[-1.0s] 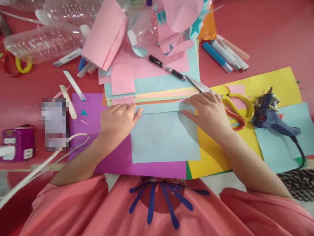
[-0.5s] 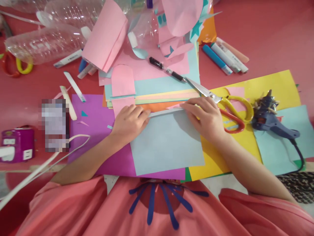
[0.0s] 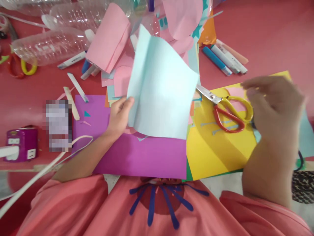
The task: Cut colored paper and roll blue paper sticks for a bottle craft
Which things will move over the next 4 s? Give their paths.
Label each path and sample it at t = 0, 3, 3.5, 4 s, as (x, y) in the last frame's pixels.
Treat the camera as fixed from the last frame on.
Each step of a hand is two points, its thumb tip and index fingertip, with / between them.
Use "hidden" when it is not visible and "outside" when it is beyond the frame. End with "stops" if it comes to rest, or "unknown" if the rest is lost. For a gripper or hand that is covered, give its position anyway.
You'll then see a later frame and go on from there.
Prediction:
light blue paper sheet: (161, 88) (151, 62) stops
large scissors with red and yellow handles: (219, 105) (196, 144) (196, 145) (193, 145)
left hand: (133, 97)/(127, 110) (147, 100)/(146, 97) stops

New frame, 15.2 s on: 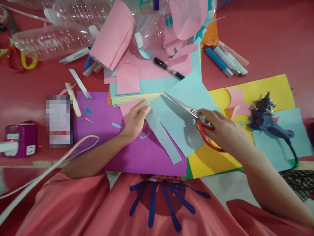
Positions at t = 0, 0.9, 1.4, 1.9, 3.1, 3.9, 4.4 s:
large scissors with red and yellow handles: (199, 118) (209, 108) stops
light blue paper strip: (164, 136) (161, 131) (186, 106) (190, 105) (178, 106) (178, 109) (177, 110)
left hand: (150, 105)/(148, 114) (160, 109)/(150, 99) (157, 114)/(157, 108) (161, 114)/(163, 115) (160, 112)/(153, 115) (161, 113)/(161, 106) (160, 109)/(157, 106)
right hand: (199, 124)/(196, 116) (157, 122)/(169, 128) (179, 103)/(179, 112) (175, 100)/(178, 115) (172, 103)/(173, 119) (166, 110)/(173, 118) (171, 105)/(174, 117)

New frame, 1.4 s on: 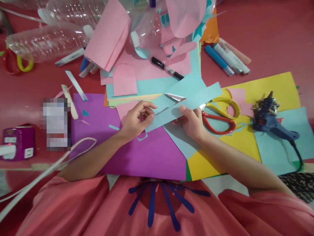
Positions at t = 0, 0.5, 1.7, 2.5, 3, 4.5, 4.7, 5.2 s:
light blue paper strip: (184, 108) (188, 107) (176, 108) (176, 111) (175, 111) (177, 111) stops
left hand: (155, 116)/(155, 110) (158, 117)/(161, 117) (158, 114)/(151, 117) (158, 115)/(158, 107) (158, 111)/(155, 108) (157, 111)/(152, 106) (156, 108)/(151, 106) (153, 107)/(147, 101)
right hand: (177, 105)/(177, 113) (172, 102)/(176, 117) (169, 105)/(171, 121) (164, 112)/(171, 120) (169, 106)/(172, 119) (166, 109)/(171, 120) (167, 108)/(171, 120) (169, 106)/(172, 119)

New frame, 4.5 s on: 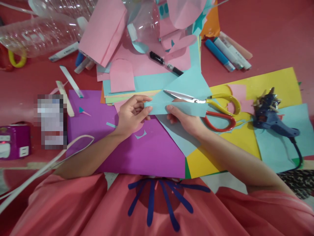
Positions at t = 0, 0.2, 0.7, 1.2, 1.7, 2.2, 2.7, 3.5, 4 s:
light blue paper strip: (175, 108) (176, 108) (176, 106) (177, 106) (178, 105) (172, 110) (170, 106) (151, 115) (152, 113)
left hand: (155, 107)/(150, 103) (153, 104)/(149, 103) (150, 104)/(144, 97) (149, 105)/(150, 107) (148, 104)/(151, 104) (156, 110)/(155, 106) (156, 106)/(156, 110) (158, 111)/(156, 117) (154, 106)/(158, 111)
right hand: (165, 105)/(170, 118) (165, 105)/(170, 117) (168, 102)/(170, 116) (167, 103)/(170, 116) (167, 103)/(171, 116) (165, 108)/(169, 120) (163, 112)/(165, 117) stops

